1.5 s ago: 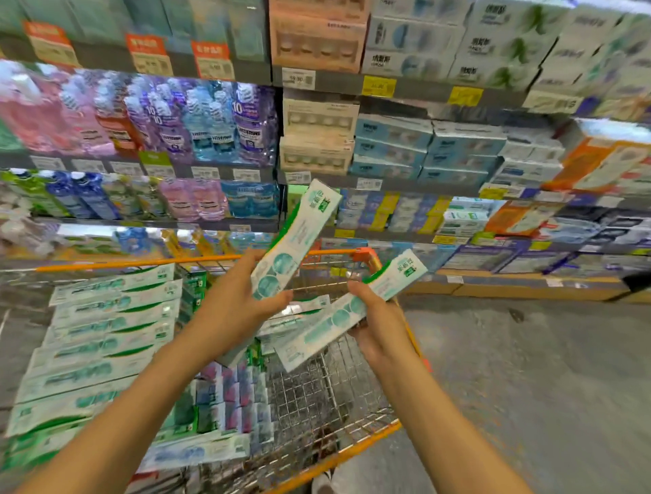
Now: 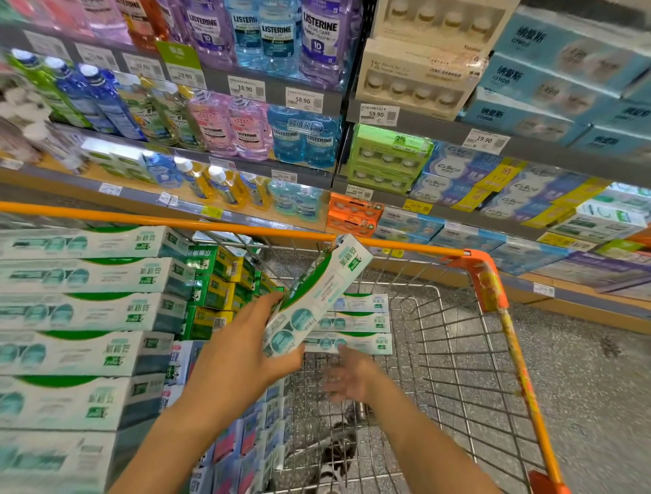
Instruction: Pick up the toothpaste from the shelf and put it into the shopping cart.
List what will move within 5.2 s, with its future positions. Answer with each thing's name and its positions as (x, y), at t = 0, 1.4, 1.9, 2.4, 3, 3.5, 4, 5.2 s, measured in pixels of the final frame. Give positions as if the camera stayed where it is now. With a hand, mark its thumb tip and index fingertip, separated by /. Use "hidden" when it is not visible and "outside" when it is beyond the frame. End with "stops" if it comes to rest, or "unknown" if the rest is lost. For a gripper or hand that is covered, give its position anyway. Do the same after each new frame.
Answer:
white and teal toothpaste box: (303, 306) (336, 364) (334, 366) (338, 365) (339, 365) (343, 366) (340, 365) hidden
left hand: (305, 346)/(286, 281) (300, 351)/(273, 285) (281, 366)/(269, 302) (282, 379)/(275, 315) (296, 367)/(290, 310) (288, 361)/(281, 307) (287, 362)/(280, 306) unknown
right hand: (332, 346)/(330, 357) (333, 351)/(330, 362) (334, 374)/(334, 372) (342, 385)/(344, 375) (339, 360)/(340, 366) (339, 358)/(346, 363) (338, 365)/(340, 365) unknown

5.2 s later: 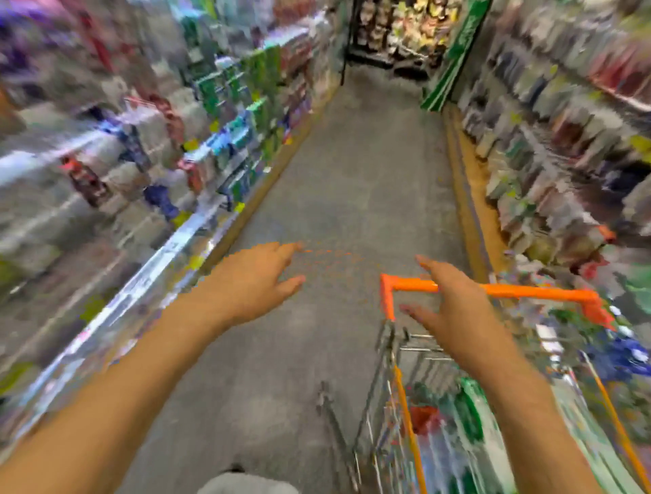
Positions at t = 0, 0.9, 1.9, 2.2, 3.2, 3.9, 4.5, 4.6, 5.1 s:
white and blue toothpaste box: hidden (188, 345) (188, 345) (188, 345) (194, 354) (199, 351) (199, 356) (194, 355) (176, 321)
white and blue toothpaste box: hidden (177, 340) (177, 340) (177, 340) (177, 340) (189, 343) (190, 347) (185, 347) (166, 312)
left hand: (306, 275)/(307, 241) (57, 231)/(47, 221) (152, 331)/(147, 327) (163, 346)/(155, 341) (195, 355)/(186, 352) (202, 358)/(183, 346) (201, 364)/(186, 353) (196, 359)/(178, 346) (174, 330)/(157, 316)
right hand: (405, 334)/(417, 281) (118, 206)/(104, 179) (165, 321)/(159, 318) (174, 331)/(163, 330) (198, 352)/(187, 351) (205, 346)/(186, 339) (209, 353)/(192, 343) (204, 354)/(187, 344) (187, 320)/(167, 306)

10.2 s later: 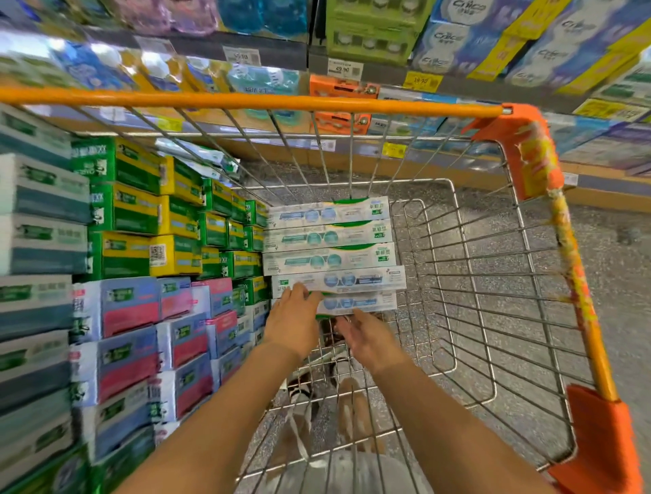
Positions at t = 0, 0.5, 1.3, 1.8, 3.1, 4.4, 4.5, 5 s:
white and blue toothpaste box: (338, 304) (338, 312) (339, 308) (339, 340) stops
left hand: (311, 316)/(321, 287) (287, 296)/(281, 261) (274, 297)/(269, 265) unknown
right hand: (346, 313)/(343, 303) (363, 303)/(364, 301) (330, 317)/(331, 317) outside unknown

